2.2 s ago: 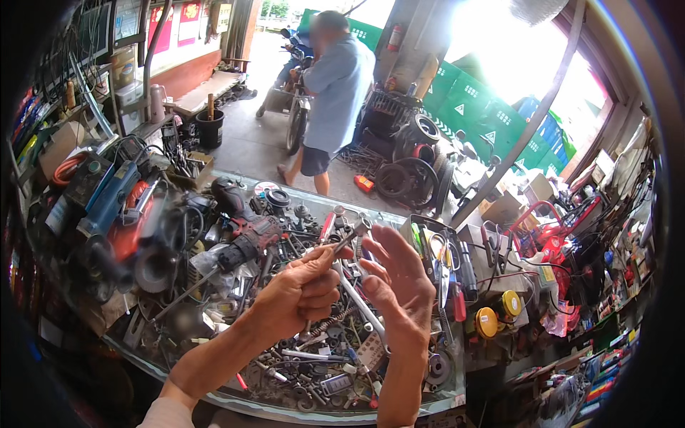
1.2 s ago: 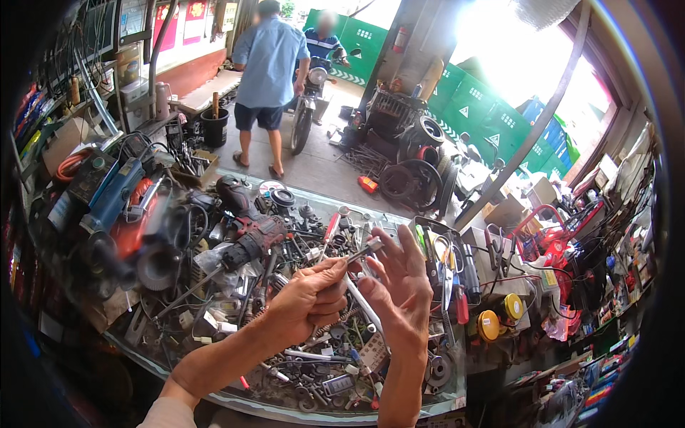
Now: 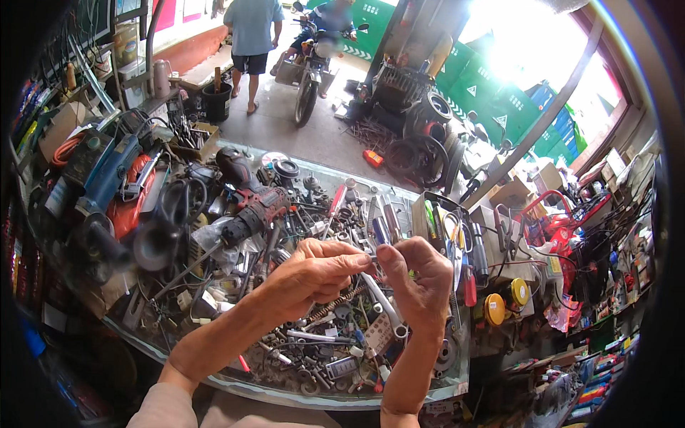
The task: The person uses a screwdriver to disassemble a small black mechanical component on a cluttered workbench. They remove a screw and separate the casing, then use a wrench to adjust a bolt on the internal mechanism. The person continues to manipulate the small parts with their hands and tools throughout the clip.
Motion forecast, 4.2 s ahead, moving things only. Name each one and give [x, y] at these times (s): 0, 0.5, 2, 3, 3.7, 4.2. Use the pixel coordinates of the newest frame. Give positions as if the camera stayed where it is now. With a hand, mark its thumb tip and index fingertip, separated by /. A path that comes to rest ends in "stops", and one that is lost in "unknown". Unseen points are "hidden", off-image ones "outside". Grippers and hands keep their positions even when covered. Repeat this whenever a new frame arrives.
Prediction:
small metal bolt with hex end: [374, 260] [376, 266] [375, 267] [340, 218] [342, 220] [332, 209]
long silver offset ring wrench: [381, 299] [381, 299] [381, 299] [381, 299] [372, 275] [394, 236]
left hand: [364, 256]/[369, 266] [375, 267]/[375, 265] [369, 269]/[371, 275] [333, 222]/[338, 228] [329, 222]/[337, 227] [317, 212]/[327, 220]
right hand: [379, 257]/[386, 253] [381, 254]/[397, 275] [377, 261]/[383, 262] [370, 260]/[387, 270] [357, 275]/[371, 271] [379, 246]/[389, 241]

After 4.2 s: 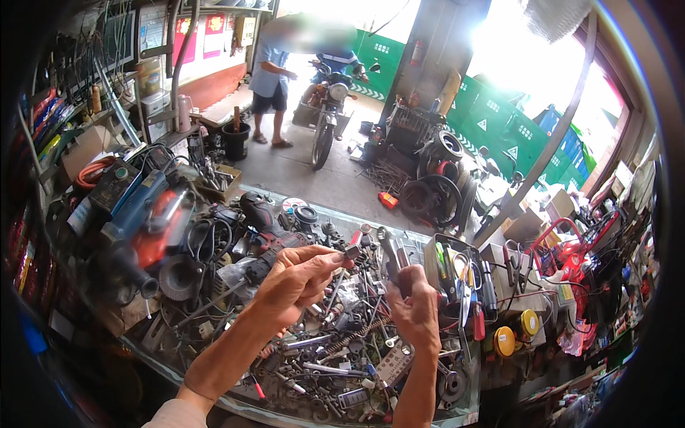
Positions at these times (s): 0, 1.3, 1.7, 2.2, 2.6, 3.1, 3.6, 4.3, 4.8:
small metal bolt with hex end: [349, 255] [340, 250] [338, 255] [332, 275] [359, 349] [324, 241] [349, 351] [331, 258] [342, 319]
long silver offset ring wrench: [400, 279] [361, 287] [341, 308] [342, 374] [403, 328] [346, 315] [409, 328] [361, 324] [419, 304]
left hand: [336, 258]/[345, 264] [326, 253]/[335, 254] [332, 258]/[334, 254] [328, 284]/[328, 279] [350, 355]/[361, 348] [321, 240]/[329, 243] [341, 349]/[353, 344] [329, 260]/[334, 263] [331, 317]/[346, 314]
right hand: [392, 287]/[401, 283] [391, 296]/[391, 275] [370, 316]/[374, 272] [410, 325]/[379, 313] [449, 289]/[427, 294] [393, 299]/[397, 271] [456, 283]/[440, 281] [409, 307]/[418, 288] [477, 280]/[453, 264]

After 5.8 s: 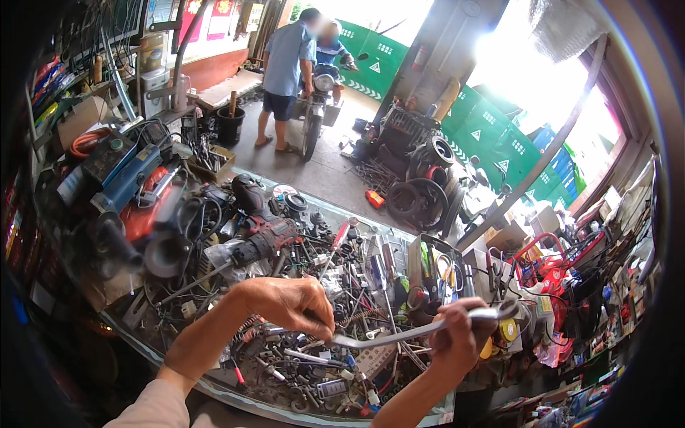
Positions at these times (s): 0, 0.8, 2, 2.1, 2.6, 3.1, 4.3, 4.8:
small metal bolt with hex end: [330, 336] [302, 219] [325, 265] [314, 231] [319, 223] [334, 243] [306, 212] [300, 216]
long silver offset ring wrench: [423, 330] [381, 249] [410, 286] [407, 288] [421, 270] [414, 295] [375, 277] [394, 265]
left hand: [326, 339]/[330, 336] [296, 215]/[304, 226] [322, 269]/[318, 271] [313, 229]/[317, 234] [309, 226]/[318, 232] [327, 244]/[330, 246] [290, 206]/[308, 223] [277, 209]/[306, 228]
right hand: [452, 306]/[447, 308] [417, 270]/[410, 259] [446, 277]/[437, 278] [422, 281]/[416, 283] [496, 296]/[469, 278] [474, 339]/[457, 302] [448, 380]/[402, 332] [495, 328]/[453, 316]

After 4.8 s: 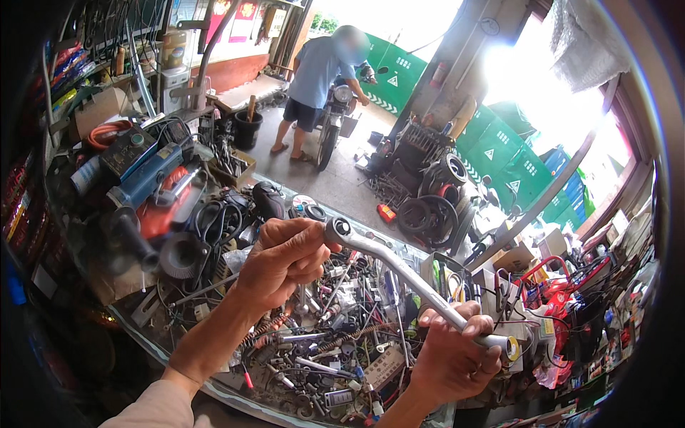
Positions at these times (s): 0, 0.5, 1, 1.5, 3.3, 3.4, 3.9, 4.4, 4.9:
small metal bolt with hex end: [333, 232] [340, 269] [339, 273] [320, 224] [359, 316] [360, 319] [343, 303] [331, 245] [341, 307]
long silver offset ring wrench: [417, 284] [394, 283] [412, 288] [382, 259] [384, 296] [386, 299] [425, 307] [394, 275] [419, 309]
left hand: [311, 224]/[337, 244] [327, 263]/[339, 269] [338, 273]/[328, 276] [309, 216]/[322, 234] [349, 328]/[369, 300] [349, 331]/[366, 307] [344, 308]/[338, 299] [325, 249]/[336, 245] [341, 312]/[333, 306]
right hand: [505, 346]/[469, 333] [443, 284]/[420, 270] [456, 286]/[438, 284] [432, 285]/[412, 278] [411, 284]/[391, 280] [411, 283]/[391, 279] [437, 298]/[431, 296] [427, 292]/[405, 296] [437, 285]/[414, 298]

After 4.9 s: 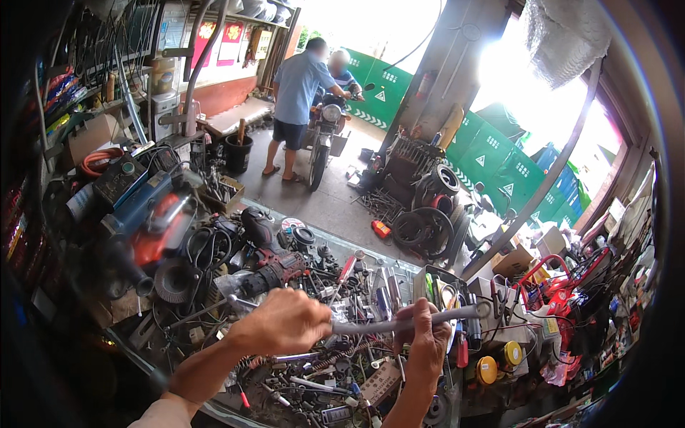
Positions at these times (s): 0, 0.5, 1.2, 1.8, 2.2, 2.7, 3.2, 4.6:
small metal bolt with hex end: [330, 325] [321, 262] [319, 338] [314, 254] [321, 361] [324, 278] [321, 304] [319, 259]
long silver offset ring wrench: [407, 323] [381, 300] [400, 321] [379, 299] [389, 343] [399, 314] [383, 321] [413, 314]
left hand: [329, 330]/[322, 325] [312, 267]/[321, 264] [319, 340]/[317, 333] [306, 255]/[317, 257] [311, 363]/[325, 355] [323, 281]/[321, 279] [311, 302]/[324, 299] [308, 258]/[318, 257]
right hand: [424, 299]/[402, 313] [417, 308]/[385, 305] [408, 303]/[402, 312] [420, 323]/[387, 306] [420, 302]/[397, 309] [408, 306]/[397, 304] [415, 303]/[397, 306] [415, 337]/[421, 313]

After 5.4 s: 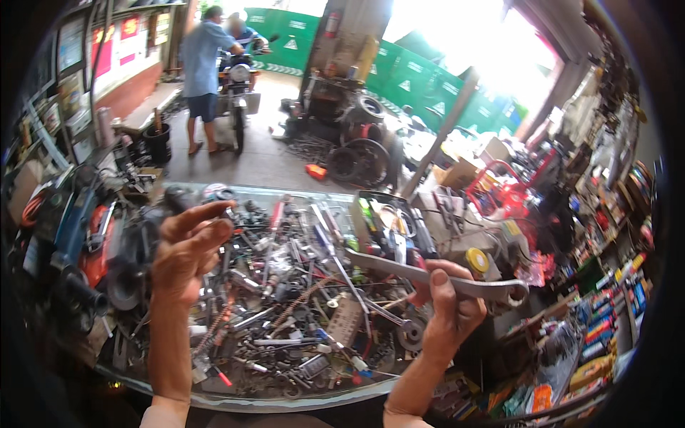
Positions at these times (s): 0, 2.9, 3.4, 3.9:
small metal bolt with hex end: [228, 215] [329, 299] [334, 287] [331, 292]
left hand: [224, 228]/[226, 206] [324, 300]/[325, 303] [328, 291]/[333, 289] [337, 294]/[333, 291]

